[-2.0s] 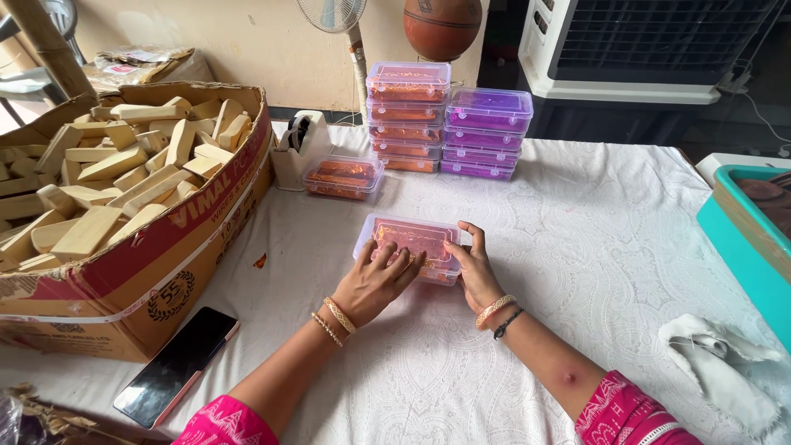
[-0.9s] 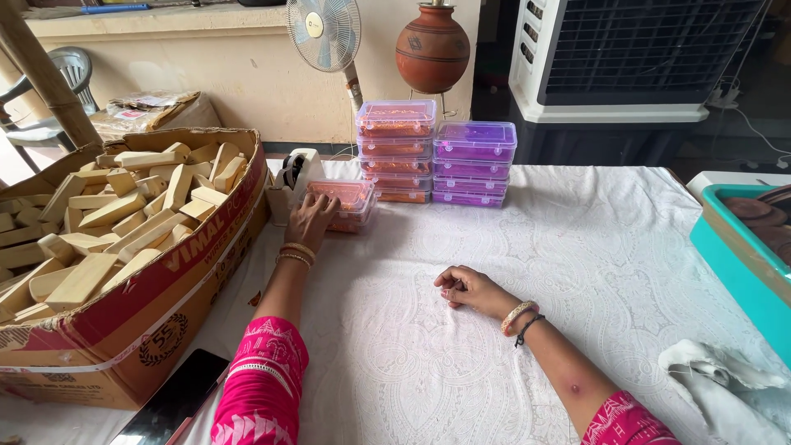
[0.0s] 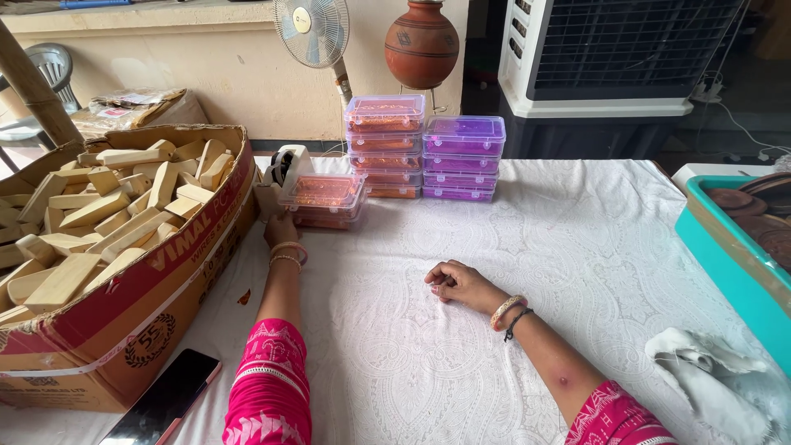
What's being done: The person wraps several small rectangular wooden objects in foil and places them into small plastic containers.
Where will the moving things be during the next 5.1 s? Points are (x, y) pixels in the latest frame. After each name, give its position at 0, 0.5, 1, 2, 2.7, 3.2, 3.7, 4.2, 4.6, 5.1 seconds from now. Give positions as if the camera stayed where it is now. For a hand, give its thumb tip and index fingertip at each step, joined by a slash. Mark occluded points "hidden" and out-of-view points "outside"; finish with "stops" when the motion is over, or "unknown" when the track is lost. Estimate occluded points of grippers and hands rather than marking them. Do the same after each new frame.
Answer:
curved wooden handle block: hidden hidden hidden hidden (83, 220) (275, 176) (458, 268) (429, 279) (445, 282) (428, 282)
white cloth rag: (707, 375) (707, 375) (707, 375) (707, 375) (707, 375) (707, 375) (666, 361) (534, 305) (438, 264) (448, 273)
left hand: (289, 210)/(290, 217) (287, 210)/(288, 212) (287, 209)/(289, 210) (195, 146)/(192, 152) (81, 231)/(68, 221) (251, 161)/(241, 156) (445, 280)/(438, 265) (443, 296)/(429, 272) (442, 297)/(430, 271) (424, 267)/(420, 263)
right hand: (432, 290)/(429, 286) (431, 291)/(428, 287) (431, 290)/(428, 286) (442, 287)/(437, 283) (447, 286)/(439, 283) (452, 295)/(448, 286) (636, 342)/(656, 303) (429, 260)/(429, 258) (460, 254)/(461, 258) (428, 285)/(432, 266)

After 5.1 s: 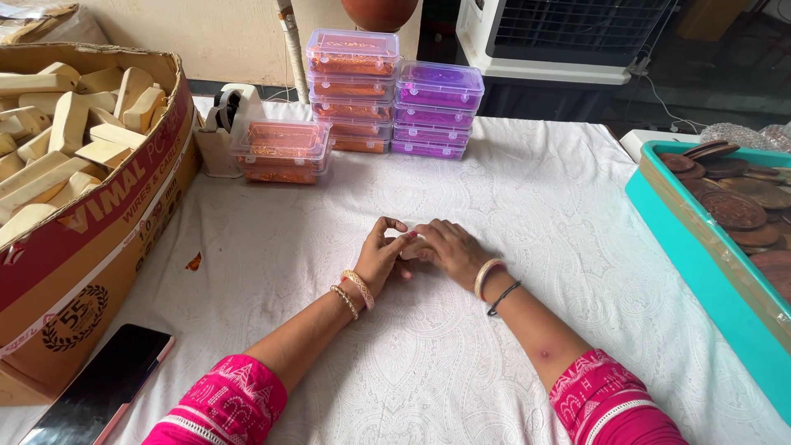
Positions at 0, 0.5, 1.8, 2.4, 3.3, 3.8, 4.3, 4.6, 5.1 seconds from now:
white cloth rag: (447, 239) (461, 250) (470, 246) (473, 246) (469, 248) (472, 252) (469, 248) (474, 248) (476, 240)
left hand: (409, 233)/(403, 228) (402, 230)/(404, 232) outside outside (59, 147)/(56, 149) (66, 180)/(52, 156) (74, 161)/(60, 151) (78, 160)/(65, 168) (96, 165)/(53, 162)
right hand: (417, 252)/(416, 232) (407, 250)/(406, 241) (462, 248)/(461, 232) (465, 250)/(466, 235) (462, 247)/(462, 231) (460, 246)/(460, 231) (460, 236)/(468, 224) (458, 233)/(467, 224) (459, 223)/(468, 216)

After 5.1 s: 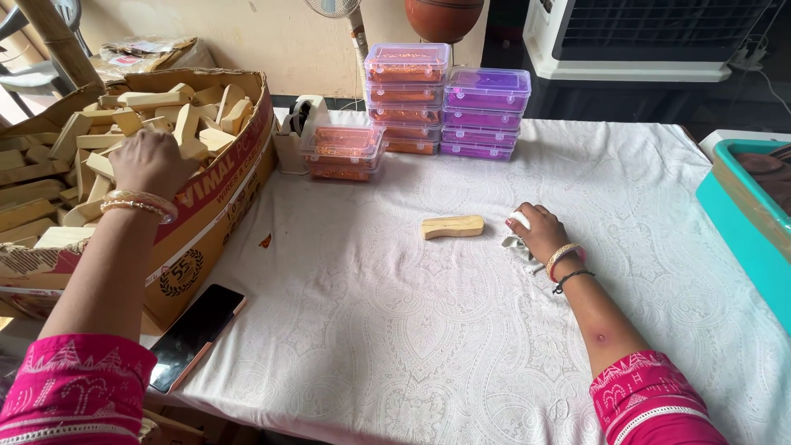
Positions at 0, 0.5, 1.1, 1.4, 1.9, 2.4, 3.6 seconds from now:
slotted wooden handle block: hidden (440, 208) (456, 236) (467, 235) (479, 228) (442, 195) (445, 212)
white cloth rag: (519, 235) (479, 228) (481, 249) (500, 253) (519, 240) (506, 209) (523, 221)
left hand: (199, 162)/(170, 160) (433, 205)/(432, 201) (462, 233)/(461, 214) (460, 229)/(464, 220) (460, 232)/(459, 231) (422, 199)/(420, 199) (432, 230)/(433, 202)
right hand: (507, 220)/(517, 215) (475, 207)/(479, 193) (462, 259)/(470, 233) (482, 255)/(472, 228) (497, 241)/(487, 216) (493, 216)/(503, 190) (516, 232)/(526, 212)

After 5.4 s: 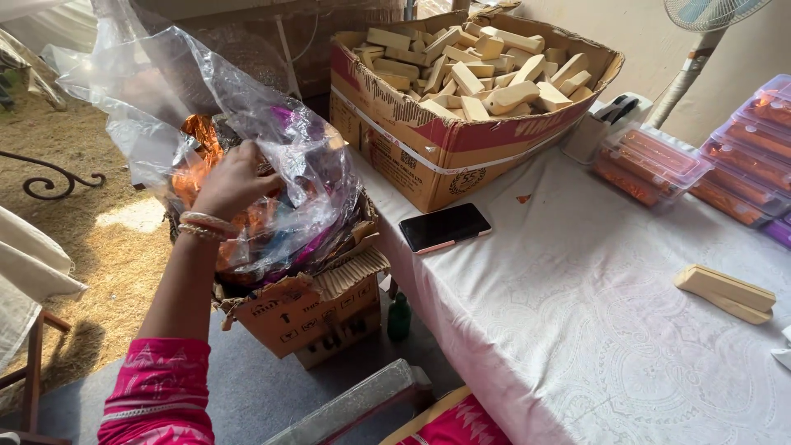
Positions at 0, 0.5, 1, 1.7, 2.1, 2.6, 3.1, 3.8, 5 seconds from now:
orange and silver foil sheet: (241, 161) (247, 146) (317, 139) (676, 299) (683, 345) (712, 373) (716, 364) (693, 367) (699, 379)
left hand: (278, 176)/(260, 167) (239, 129)/(236, 119) (293, 163)/(276, 161) (721, 359)/(749, 347) (716, 309)/(729, 281) (681, 318)/(710, 278) (652, 344)/(691, 320) (674, 406)/(726, 375) (677, 426)/(719, 396)

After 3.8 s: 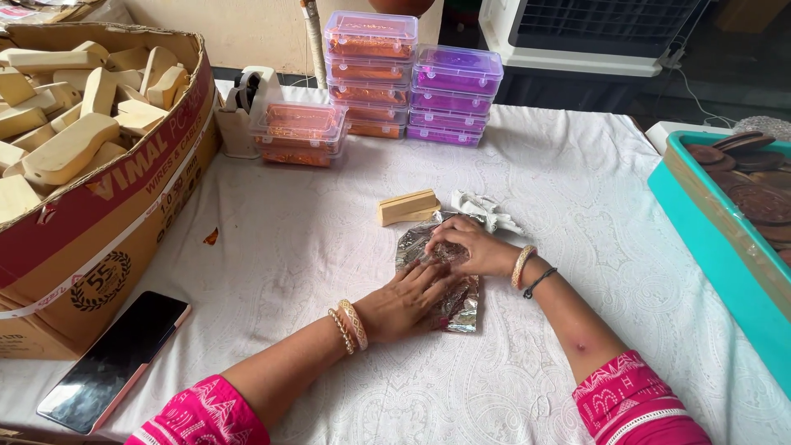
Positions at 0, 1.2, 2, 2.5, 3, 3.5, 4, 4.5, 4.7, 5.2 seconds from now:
curved wooden handle block: (412, 215) (412, 215) (409, 204) (464, 243) (454, 255) (450, 261) (444, 256) (440, 249) stops
slotted wooden handle block: (407, 205) (407, 205) (403, 194) (451, 230) (454, 243) (451, 249) (445, 244) (441, 237) stops
left hand: (446, 321)/(457, 269) (455, 336)/(464, 285) (397, 214)/(383, 197) (443, 252)/(431, 242) (437, 271)/(439, 235) (432, 224)/(428, 211) (428, 209)/(419, 203) (421, 214)/(418, 207) (418, 218)/(416, 212) (416, 226)/(419, 220)
right hand: (443, 280)/(427, 253) (444, 250)/(451, 238) (435, 266)/(443, 240) (473, 260)/(458, 209) (466, 268)/(467, 240) (465, 272)/(464, 246) (459, 270)/(453, 240) (453, 261)/(455, 230) (451, 265)/(455, 226) (454, 266)/(444, 203)

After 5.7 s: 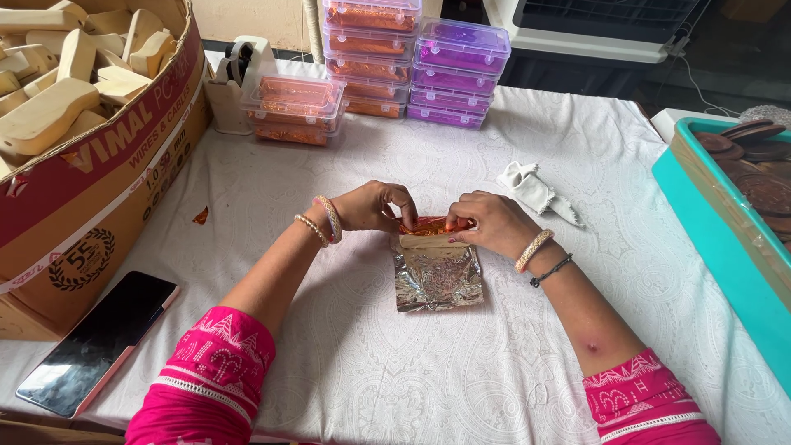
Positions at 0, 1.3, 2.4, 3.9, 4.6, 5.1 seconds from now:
curved wooden handle block: (433, 242) (449, 249) hidden hidden hidden hidden
left hand: (405, 232)/(412, 225) (439, 245)/(435, 218) (434, 257)/(440, 221) (408, 263)/(445, 227) (405, 269)/(444, 231) (404, 270)/(440, 232)
right hand: (454, 239)/(453, 228) (450, 229)/(447, 212) (458, 262)/(449, 220) (458, 268)/(451, 227) (479, 249)/(472, 220) (440, 313)/(449, 288)

